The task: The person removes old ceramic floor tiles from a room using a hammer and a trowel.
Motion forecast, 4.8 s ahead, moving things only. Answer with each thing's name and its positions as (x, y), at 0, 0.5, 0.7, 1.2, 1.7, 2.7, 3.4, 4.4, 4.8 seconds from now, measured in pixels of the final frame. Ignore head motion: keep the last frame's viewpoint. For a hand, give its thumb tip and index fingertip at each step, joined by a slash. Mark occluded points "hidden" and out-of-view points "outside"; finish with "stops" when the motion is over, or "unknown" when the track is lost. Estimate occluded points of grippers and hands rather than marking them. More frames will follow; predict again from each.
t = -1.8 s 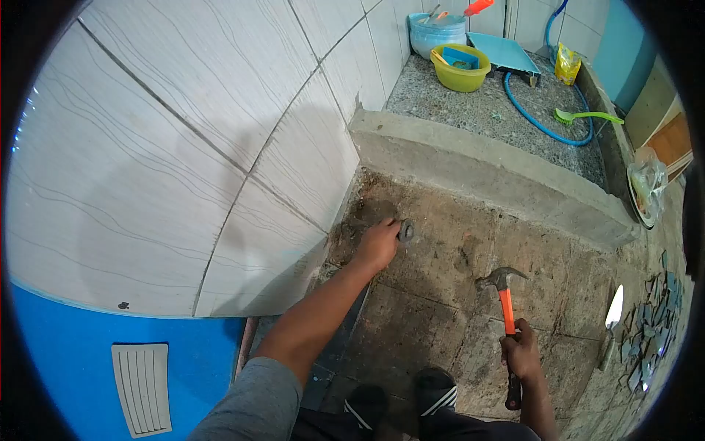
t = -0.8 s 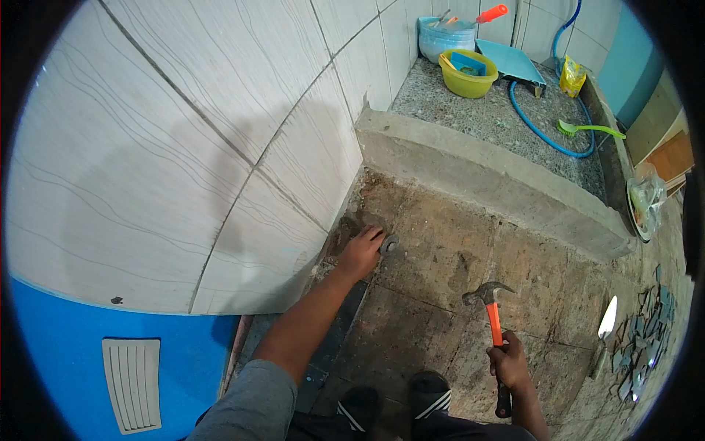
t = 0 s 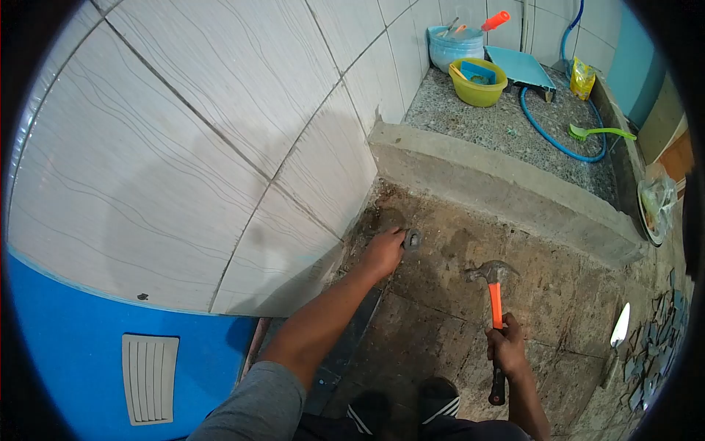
claw hammer with orange and black handle: (497, 320) (497, 311) (534, 270) (449, 285) (537, 270) (528, 278) (460, 303) (451, 309) (529, 278)
right hand: (488, 330)/(496, 323) (492, 317)/(494, 317) (525, 273)/(521, 273) (440, 283)/(442, 288) (530, 262)/(522, 264) (521, 275)/(517, 281) (454, 304)/(456, 305) (446, 316)/(448, 318) (523, 269)/(517, 275)

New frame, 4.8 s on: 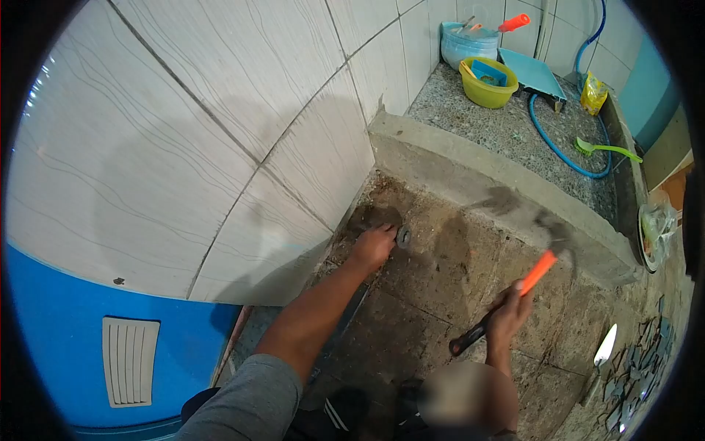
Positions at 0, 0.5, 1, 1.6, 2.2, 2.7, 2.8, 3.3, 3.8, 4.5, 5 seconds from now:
claw hammer with orange and black handle: (522, 290) (450, 310) (460, 385) stops
metal chisel with round grey guard: (383, 234) (381, 246) (437, 337) (353, 345) (306, 373) (343, 404) (343, 403) (350, 404) stops
pointed steel trowel with wooden handle: (598, 363) (598, 363) (598, 363) (598, 363) (452, 303) (330, 285) (335, 287) (353, 279) (371, 257) (364, 265) (349, 285)
left hand: (390, 243)/(392, 230) (392, 257)/(399, 244) (446, 352)/(449, 334) (357, 354)/(366, 342) (312, 387)/(319, 372) (340, 423)/(352, 415) (342, 421)/(354, 413) (350, 415)/(359, 407) stops
right hand: (517, 281)/(510, 286) (441, 311)/(441, 313) (543, 375)/(552, 373) (584, 384)/(591, 383) (468, 333)/(471, 324) (353, 304)/(355, 308) (358, 304)/(360, 307) (373, 299)/(377, 300) (378, 283)/(379, 285) (373, 287)/(382, 286) (362, 309)/(371, 304)

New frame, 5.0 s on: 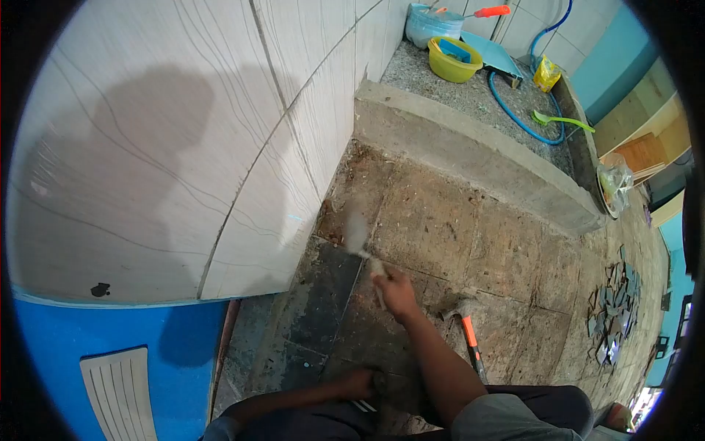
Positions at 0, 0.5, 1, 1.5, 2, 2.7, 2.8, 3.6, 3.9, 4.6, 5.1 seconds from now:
claw hammer with orange and black handle: (471, 340) (471, 340) (471, 340) (473, 335) (484, 331) (525, 253) (525, 260) (420, 290) (458, 285) (427, 285) (443, 292)
metal chisel with round grey guard: (373, 383) (372, 382) (380, 350) (372, 243) (370, 231) (369, 229) (368, 229) (366, 227) (365, 226) (365, 227) (368, 234)
pointed steel trowel with wooden handle: (361, 251) (359, 256) (510, 251) (535, 274) stops
left hand: (376, 394)/(380, 382) (378, 393)/(378, 382) (389, 365)/(394, 346) (382, 257)/(388, 237) (384, 234)/(377, 219) (380, 238)/(379, 227) (380, 237)/(379, 226) (376, 237)/(379, 227) (375, 235)/(378, 223) (373, 238)/(374, 228) (376, 245)/(376, 235)
right hand: (373, 277)/(376, 272) (385, 271)/(388, 263) (531, 278)/(533, 256) (472, 333)/(483, 321) (470, 329)/(474, 329) (532, 229)/(524, 233) (536, 238)/(527, 241) (429, 270)/(426, 278) (468, 261)/(457, 269) (446, 264)/(434, 270) (454, 269)/(442, 279)

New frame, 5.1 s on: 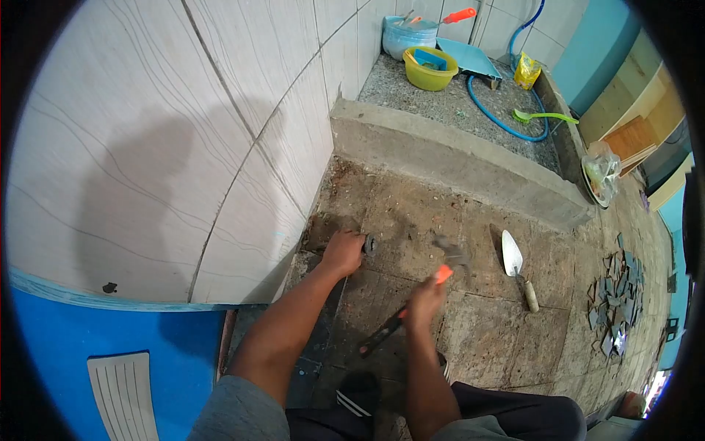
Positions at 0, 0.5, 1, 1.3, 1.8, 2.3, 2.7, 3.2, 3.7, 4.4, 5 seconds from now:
claw hammer with orange and black handle: (423, 295) (408, 296) (401, 295) (424, 284) (430, 295) (404, 294) (410, 278) (373, 261) (373, 270) (352, 272) (369, 273)
metal chisel with round grey guard: (350, 245) (346, 244) (348, 243) (347, 243) (346, 247) (342, 241) (364, 240) (350, 227) (347, 232) stops
left hand: (359, 255)/(358, 246) (357, 254)/(354, 245) (359, 253)/(356, 246) (357, 252)/(355, 244) (358, 252)/(360, 242) (360, 251)/(361, 236) (375, 251)/(383, 243) (359, 234)/(360, 225) (354, 242)/(354, 232) stops
right hand: (434, 273)/(424, 283) (416, 272)/(408, 279) (416, 275)/(410, 280) (450, 262)/(437, 266) (449, 273)/(437, 275) (415, 276)/(409, 285) (442, 269)/(433, 276) (403, 251)/(397, 261) (429, 260)/(421, 267) (400, 257)/(399, 263) (396, 254)/(399, 259)

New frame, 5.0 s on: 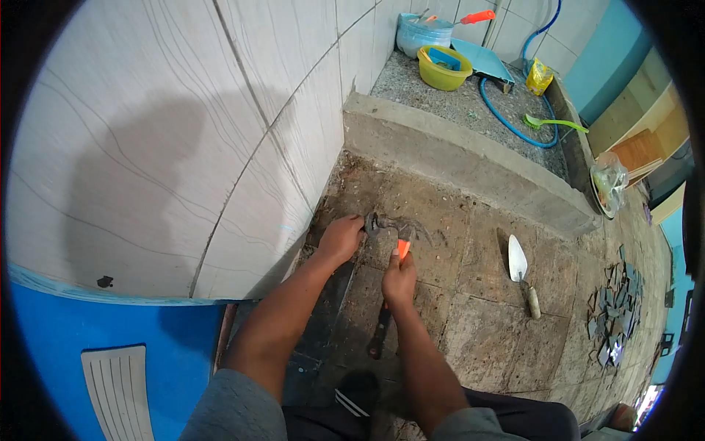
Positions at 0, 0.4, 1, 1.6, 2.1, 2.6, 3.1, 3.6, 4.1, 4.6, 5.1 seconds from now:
claw hammer with orange and black handle: (394, 276) (482, 307) (506, 352) stops
metal chisel with round grey guard: (352, 226) (383, 268) (432, 346) (382, 404) (355, 376) (344, 367) (343, 364) (340, 360) (338, 368) (338, 377) (335, 374)
pointed steel trowel with wooden handle: (522, 279) (522, 279) (526, 277) (370, 284) (349, 268) (351, 260) (357, 240) (365, 257) (365, 259) (366, 273) (358, 258)
left hand: (361, 234)/(360, 226) (394, 282)/(403, 270) (448, 362)/(457, 346) (376, 423)/(385, 395) (359, 392)/(371, 369) (359, 386)/(369, 358) (354, 381)/(369, 353) (360, 374)/(371, 353) (367, 381)/(369, 363) (362, 392)/(367, 372) (359, 389)/(364, 366)
right hand: (404, 253)/(407, 258) (461, 314)/(474, 309) (523, 303)/(538, 291) (392, 291)/(389, 288) (364, 270)/(366, 275) (368, 264)/(371, 269) (378, 246)/(374, 241) (383, 270)/(373, 255) (378, 271)/(375, 255) (374, 282)/(372, 268) (371, 260)/(368, 257)

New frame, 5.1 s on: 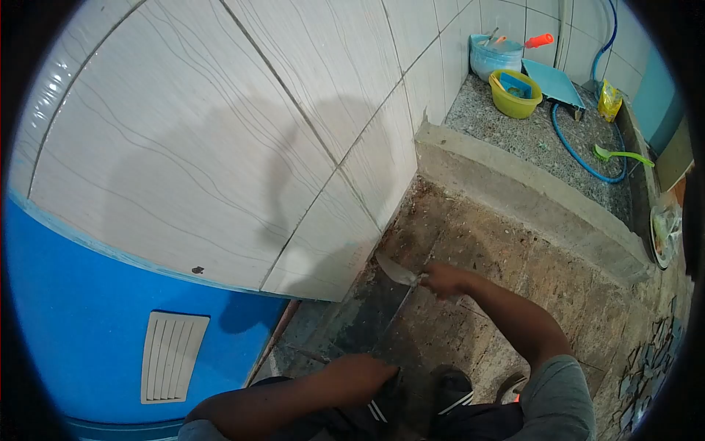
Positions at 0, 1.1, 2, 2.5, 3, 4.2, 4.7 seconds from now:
pointed steel trowel with wooden handle: (412, 279) (405, 275) (405, 279) (415, 277) (410, 280) (409, 269) (435, 268)
left hand: (375, 389)/(387, 372) (371, 384)/(384, 374) (366, 388)/(378, 373) (368, 388)/(376, 372) (362, 388)/(376, 377) (366, 385)/(378, 373) (362, 385)/(370, 372)
right hand: (423, 283)/(423, 279) (419, 275)/(417, 278) (417, 280)/(413, 286) (426, 281)/(420, 282) (419, 286)/(412, 282) (415, 273)/(410, 271) (446, 267)/(441, 265)

